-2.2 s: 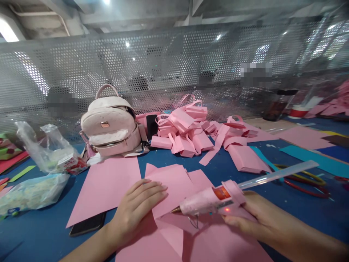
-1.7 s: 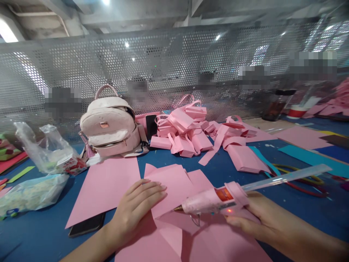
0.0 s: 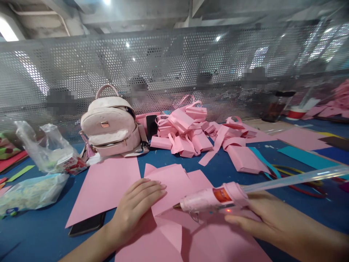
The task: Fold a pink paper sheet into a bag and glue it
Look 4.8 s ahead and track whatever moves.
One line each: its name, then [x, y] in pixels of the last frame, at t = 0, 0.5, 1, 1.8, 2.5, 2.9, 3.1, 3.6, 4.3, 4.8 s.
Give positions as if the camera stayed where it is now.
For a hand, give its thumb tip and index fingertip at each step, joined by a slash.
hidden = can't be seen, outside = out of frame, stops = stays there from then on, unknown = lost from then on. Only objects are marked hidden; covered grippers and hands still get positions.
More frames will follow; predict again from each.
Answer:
pink hot glue gun: [219, 199] [222, 202] [230, 187] [242, 168] [241, 174] stops
folded pink paper bag: [174, 195] [175, 195] [175, 196] [176, 198] [174, 196] [176, 201] [172, 202] stops
left hand: [151, 204]/[165, 192] [150, 202]/[165, 192] [151, 203]/[165, 192] [150, 202]/[164, 191] [149, 199]/[163, 189] [151, 201]/[164, 192] [150, 202]/[162, 191] [150, 204]/[162, 194] [152, 209]/[165, 199] [152, 210]/[165, 201]

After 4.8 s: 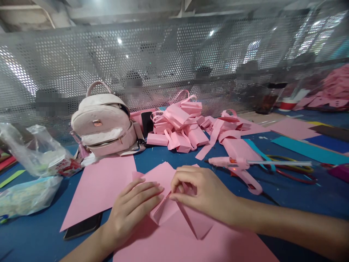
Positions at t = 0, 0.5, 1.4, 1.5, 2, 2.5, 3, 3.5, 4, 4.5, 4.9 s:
right hand: [169, 195]/[176, 194] [169, 196]/[172, 193] [168, 197]/[171, 198] [168, 197]/[171, 198] [167, 199]/[169, 200] [167, 199]/[169, 202] [174, 211]/[173, 215] [175, 214]/[165, 212] [173, 213]/[166, 210] [173, 214]/[165, 209] [176, 212]/[168, 209]

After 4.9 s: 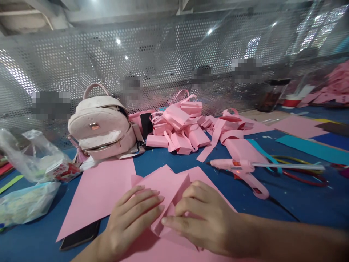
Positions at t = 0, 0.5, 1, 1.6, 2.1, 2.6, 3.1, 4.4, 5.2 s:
right hand: [175, 224]/[167, 220] [170, 230]/[161, 226] [172, 231]/[160, 227] [172, 239]/[158, 230] [175, 238]/[157, 229] [178, 234]/[157, 223] [179, 216]/[172, 217] [172, 216]/[172, 216] [171, 219]/[171, 222]

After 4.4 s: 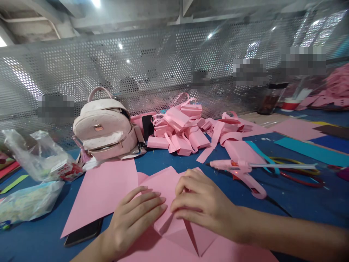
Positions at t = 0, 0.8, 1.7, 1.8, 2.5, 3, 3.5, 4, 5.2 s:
left hand: [149, 216]/[166, 206] [151, 219]/[167, 210] [153, 223]/[166, 212] stops
right hand: [172, 212]/[173, 212] [171, 214]/[171, 218] [166, 237]/[166, 222] [166, 236]/[165, 226] [169, 226]/[169, 225] [167, 234]/[166, 231] [168, 236]/[166, 232] [166, 235]/[166, 233] [170, 232]/[170, 232]

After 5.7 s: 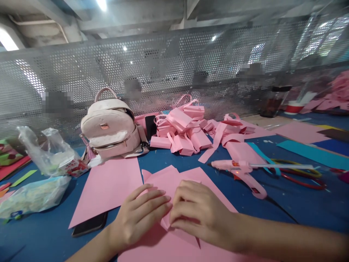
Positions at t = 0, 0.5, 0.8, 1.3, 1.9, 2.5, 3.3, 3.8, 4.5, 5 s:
folded pink paper bag: [172, 199] [171, 199] [172, 198] [170, 196] [171, 193] [178, 205] [181, 199] [186, 203] [180, 217] [185, 222]
left hand: [158, 217]/[170, 205] [157, 214]/[170, 206] [157, 217]/[170, 206] [158, 217]/[170, 207] [157, 215]/[170, 206] [156, 213]/[172, 205] [154, 207]/[169, 199] [157, 199]/[173, 190] [172, 210]/[167, 170] [170, 190]/[175, 174]
right hand: [169, 222]/[170, 222] [175, 211]/[174, 215] [172, 228]/[169, 225] [168, 217]/[172, 222] [171, 210]/[174, 217] [176, 190]/[173, 198] outside [190, 210]/[189, 203] [186, 190]/[190, 194] [185, 191]/[190, 201]

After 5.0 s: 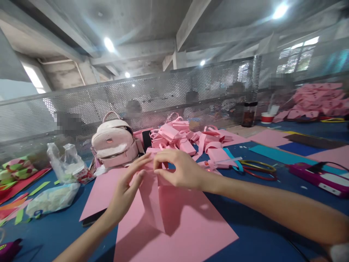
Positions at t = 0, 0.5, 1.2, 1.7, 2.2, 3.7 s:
folded pink paper bag: [154, 186] [149, 171] [153, 166] [154, 172] [152, 173] [157, 180]
left hand: [146, 168]/[152, 163] [135, 156]/[135, 166] [139, 162]/[141, 162] [147, 177]/[146, 171] [150, 181]/[144, 167] [143, 172]/[148, 172]
right hand: [156, 170]/[157, 174] [159, 151]/[160, 151] [145, 161]/[150, 169] [152, 174]/[144, 175] [147, 183]/[138, 180] [147, 164]/[159, 187]

